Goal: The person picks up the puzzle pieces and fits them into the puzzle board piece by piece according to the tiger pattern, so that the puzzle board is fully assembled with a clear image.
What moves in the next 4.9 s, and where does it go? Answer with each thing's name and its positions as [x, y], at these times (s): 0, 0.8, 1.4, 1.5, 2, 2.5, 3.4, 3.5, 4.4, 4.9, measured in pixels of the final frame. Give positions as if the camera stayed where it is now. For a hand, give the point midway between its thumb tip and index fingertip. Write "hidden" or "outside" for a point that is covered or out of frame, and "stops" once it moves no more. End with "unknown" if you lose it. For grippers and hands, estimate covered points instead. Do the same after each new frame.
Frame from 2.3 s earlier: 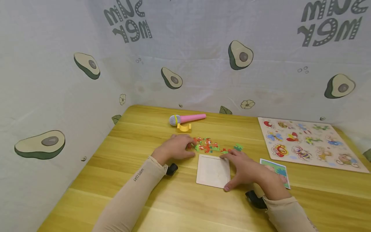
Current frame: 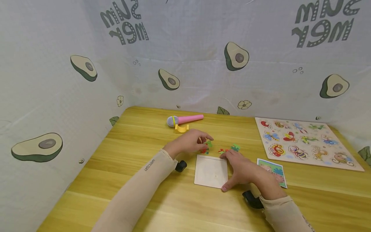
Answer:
green corner puzzle piece with orange tiger ear: [209, 144] [203, 153] [202, 159] [203, 160] stops
left hand: [218, 145] [210, 159] [211, 163] [211, 164] [211, 164] [211, 164] [201, 146] [197, 143] [203, 150] [203, 149]

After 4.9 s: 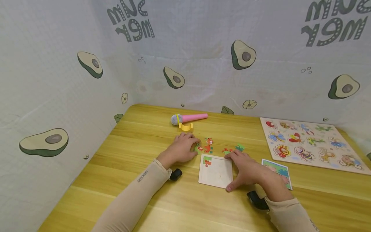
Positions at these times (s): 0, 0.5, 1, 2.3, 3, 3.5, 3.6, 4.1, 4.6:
orange and white tiger face puzzle piece: [209, 140] [209, 140] [209, 140] [209, 141] [207, 140] [209, 140] [210, 143] [210, 160] [210, 166]
left hand: [207, 148] [204, 144] [202, 146] [216, 140] [212, 143] [214, 141] [215, 143] [215, 162] [215, 168]

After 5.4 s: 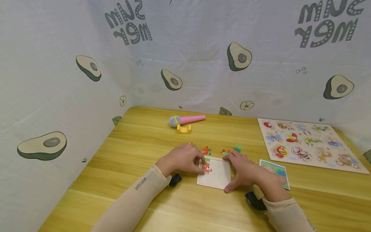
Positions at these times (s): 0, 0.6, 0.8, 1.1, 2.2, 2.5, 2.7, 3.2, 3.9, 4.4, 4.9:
left hand: [211, 171] [215, 172] [215, 173] [214, 173] [202, 152] [197, 149] [197, 148] [198, 151] [200, 148] [206, 155] [205, 155]

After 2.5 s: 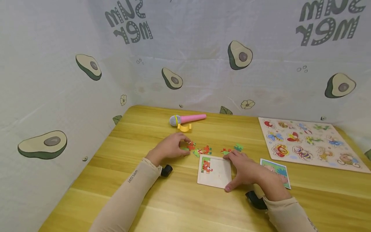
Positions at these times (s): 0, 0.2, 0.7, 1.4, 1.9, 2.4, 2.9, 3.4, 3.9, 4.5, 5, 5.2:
light green corner puzzle piece with tiger paws: [198, 152] [198, 152] [198, 152] [198, 152] [198, 152] [197, 152] [194, 153] [195, 153] [197, 154] [204, 170] [204, 174] [204, 175]
left hand: [197, 148] [198, 148] [199, 150] [201, 147] [207, 154] [205, 154] [204, 155] [203, 156] [205, 158] [211, 173] [212, 178] [211, 177]

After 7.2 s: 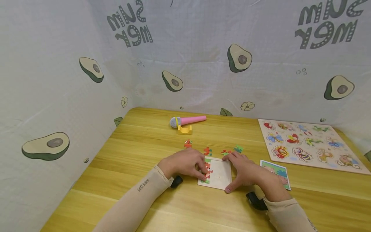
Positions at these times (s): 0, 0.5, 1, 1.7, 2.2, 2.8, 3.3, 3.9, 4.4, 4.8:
green foliage edge puzzle piece: hidden hidden hidden [184, 152] [184, 153] [186, 154] [186, 155] [195, 159] [208, 159] [212, 162]
left hand: [213, 180] [213, 181] [211, 179] [195, 157] [192, 156] [193, 157] [193, 158] [202, 161] [213, 161] [218, 163]

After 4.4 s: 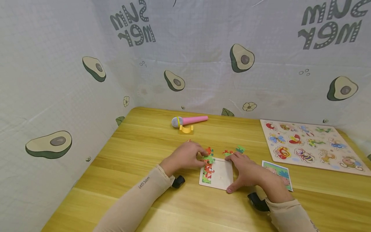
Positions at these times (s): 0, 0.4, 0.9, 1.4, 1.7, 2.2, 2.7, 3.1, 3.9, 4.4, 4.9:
green foliage edge puzzle piece: [210, 159] [214, 162] [216, 164] stops
left hand: [214, 161] [219, 163] [219, 166] [221, 171] [222, 171] [221, 169] [217, 164] [200, 147] stops

